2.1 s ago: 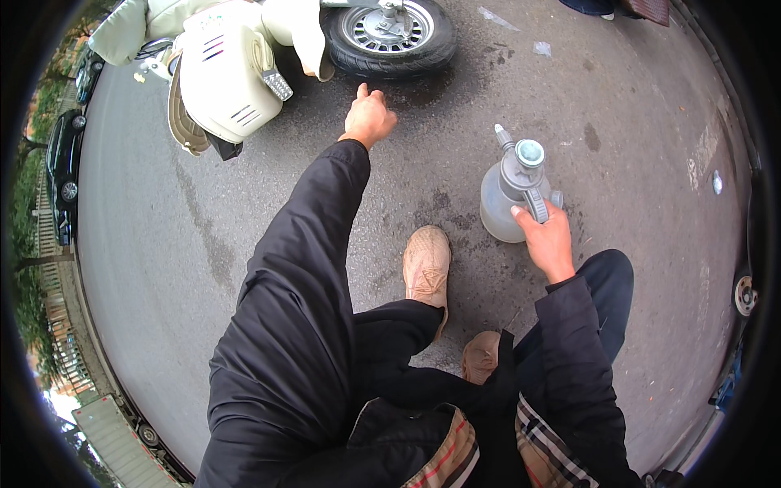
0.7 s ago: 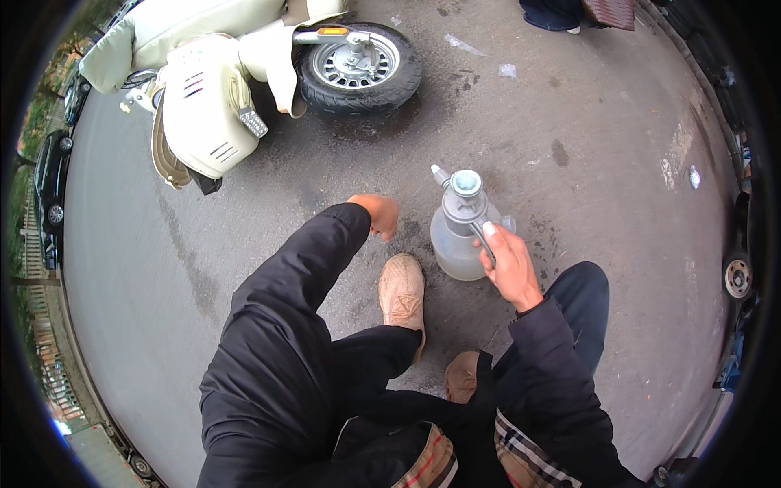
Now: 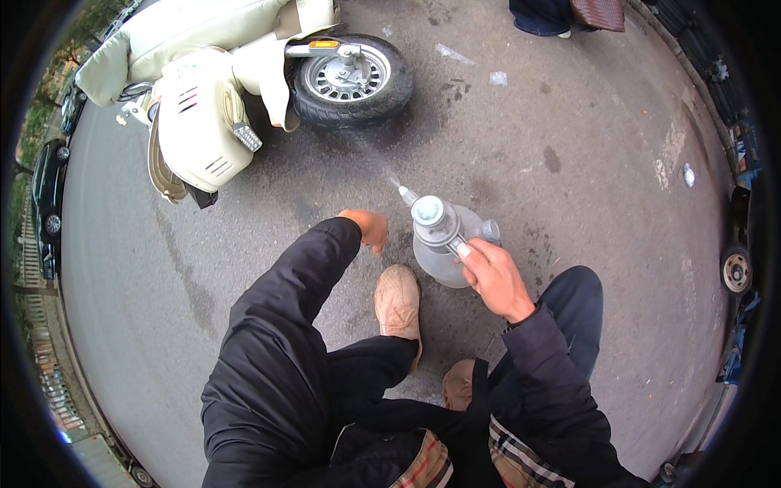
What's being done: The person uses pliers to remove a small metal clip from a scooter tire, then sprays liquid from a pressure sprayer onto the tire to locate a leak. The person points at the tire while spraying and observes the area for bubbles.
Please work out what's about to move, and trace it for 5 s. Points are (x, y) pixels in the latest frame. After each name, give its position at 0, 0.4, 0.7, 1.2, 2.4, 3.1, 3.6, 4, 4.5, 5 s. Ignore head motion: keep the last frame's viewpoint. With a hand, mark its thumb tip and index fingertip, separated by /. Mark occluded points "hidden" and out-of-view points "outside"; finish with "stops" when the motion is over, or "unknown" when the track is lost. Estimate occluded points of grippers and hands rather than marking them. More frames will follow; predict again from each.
translucent grey pressure sprayer: (445, 240) (456, 240) (454, 242) (477, 225) (486, 223) (485, 222) (484, 224) (482, 224) (469, 231) (443, 245)
left hand: (376, 255)/(370, 245) (377, 255)/(371, 245) (377, 253)/(373, 244) (379, 249)/(373, 239) (382, 185)/(381, 167) (378, 172)/(366, 152) (365, 165)/(353, 144) (364, 173)/(353, 159) (385, 254)/(379, 246) (378, 269)/(375, 256)
right hand: (468, 242)/(464, 262) (476, 236)/(469, 261) (472, 241)/(469, 260) (481, 237)/(489, 240) (493, 233)/(496, 238) (492, 233)/(497, 239) (490, 235)/(493, 240) (488, 236)/(492, 240) (486, 231)/(483, 252) (477, 238)/(462, 258)

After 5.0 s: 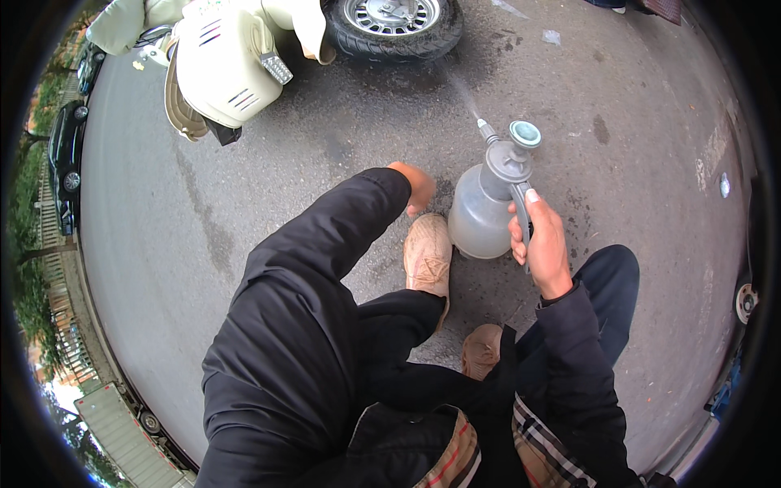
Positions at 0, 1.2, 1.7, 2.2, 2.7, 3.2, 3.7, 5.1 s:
translucent grey pressure sprayer: (491, 198) (513, 185) (486, 209) (529, 185) (531, 179) stops
left hand: (411, 216)/(408, 202) (411, 209)/(412, 195) (412, 208)/(412, 193) (413, 206)/(412, 191) (421, 188)/(420, 178) (426, 130)/(422, 113) (427, 117)/(421, 101) (446, 105)/(444, 94)
right hand: (529, 195)/(509, 216) (541, 186)/(522, 209) (516, 207)/(508, 230) (534, 191)/(534, 202) (535, 193)/(543, 199) (537, 190)/(544, 199) (537, 196)/(541, 202) (539, 196)/(540, 197)

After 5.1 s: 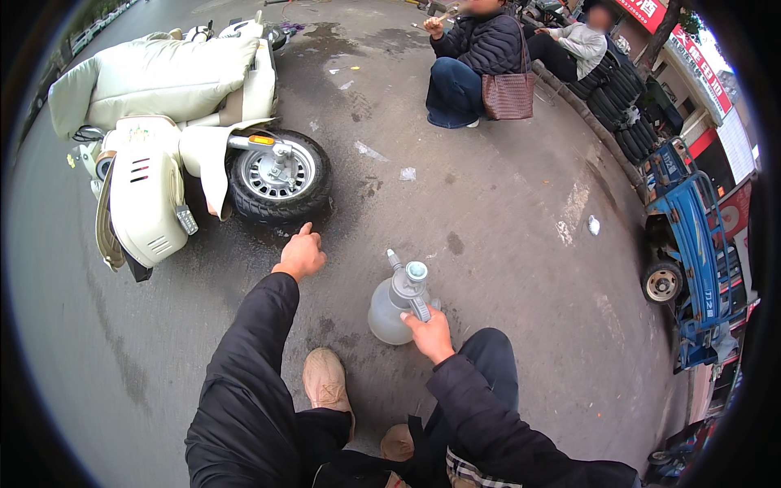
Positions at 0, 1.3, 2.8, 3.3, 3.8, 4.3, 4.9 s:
translucent grey pressure sprayer: (399, 305) (397, 304) (398, 304) (397, 304) (394, 305) (371, 327) (381, 325)
left hand: (321, 256)/(319, 246) (308, 260)/(305, 249) (301, 261)/(288, 241) (303, 260)/(291, 241) (324, 331)/(318, 319) (315, 346)/(313, 333) (313, 342)/(310, 330)
right hand: (405, 316)/(407, 315) (404, 313)/(411, 317) (405, 315)/(411, 320) (405, 315)/(411, 319) (398, 315)/(404, 320) (398, 318)/(390, 336) (394, 322)/(393, 340)

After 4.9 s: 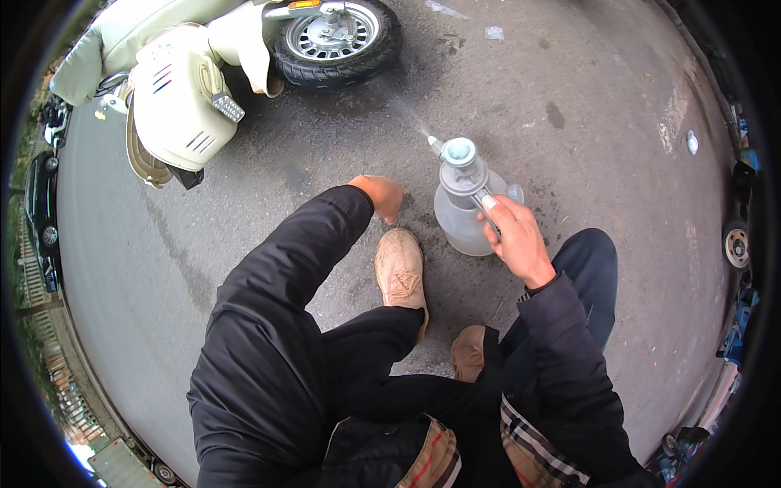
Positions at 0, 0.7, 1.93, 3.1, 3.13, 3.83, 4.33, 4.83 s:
translucent grey pressure sprayer: (470, 204) (465, 205) (488, 183) stops
left hand: (388, 222)/(385, 209) (387, 221)/(382, 207) (395, 212)/(390, 199) (391, 170)/(385, 154) (390, 166)/(384, 150) (398, 156)/(394, 142) (391, 160)/(385, 145) (397, 158)/(394, 144)
right hand: (487, 200)/(484, 225) (482, 201)/(476, 223) (489, 201)/(497, 207) stops

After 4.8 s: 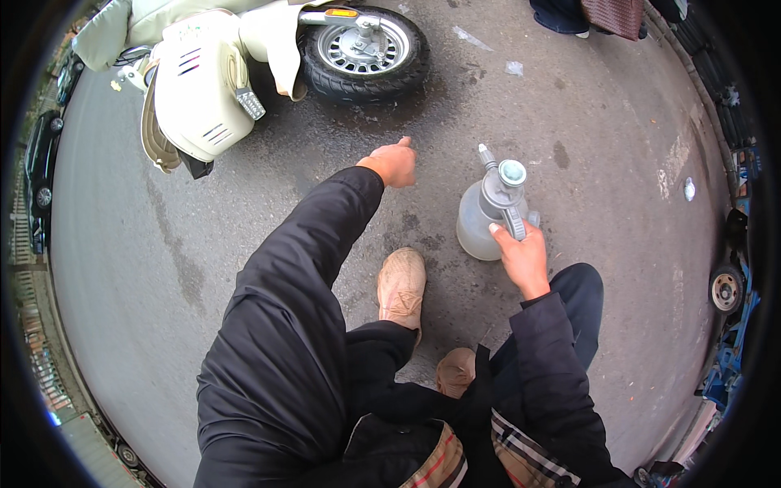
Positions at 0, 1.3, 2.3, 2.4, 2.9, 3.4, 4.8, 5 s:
left hand: (408, 179)/(406, 164) (410, 171)/(407, 155) (408, 158)/(400, 146) (406, 166)/(397, 155) (402, 169)/(397, 154) (407, 157)/(398, 145) (397, 143)/(389, 123) (394, 143)/(385, 123)

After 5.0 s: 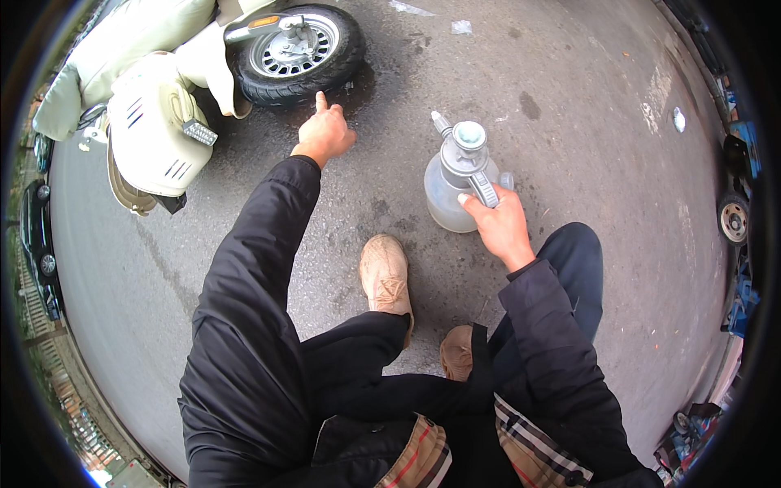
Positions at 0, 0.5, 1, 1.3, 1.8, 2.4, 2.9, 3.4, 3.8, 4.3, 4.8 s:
translucent grey pressure sprayer: (463, 182) (460, 182) (459, 182) (458, 183) (458, 184) (444, 199) (428, 217) (456, 187) (467, 184) stops
left hand: (347, 134)/(334, 116) (347, 135)/(334, 114) (345, 138)/(331, 120) (345, 157)/(342, 154) (354, 191)/(349, 180) (353, 212)/(344, 200) (349, 223)/(341, 209) (351, 213)/(346, 198) (357, 161)/(353, 144) (344, 141)/(330, 122) (345, 140)/(332, 122)
right hand: (466, 198)/(468, 196) (463, 200)/(465, 197) (461, 201)/(463, 197) (460, 202)/(463, 200) (461, 203)/(464, 197) (457, 200)/(463, 218) (452, 204)/(450, 231) (471, 196)/(480, 201) stops

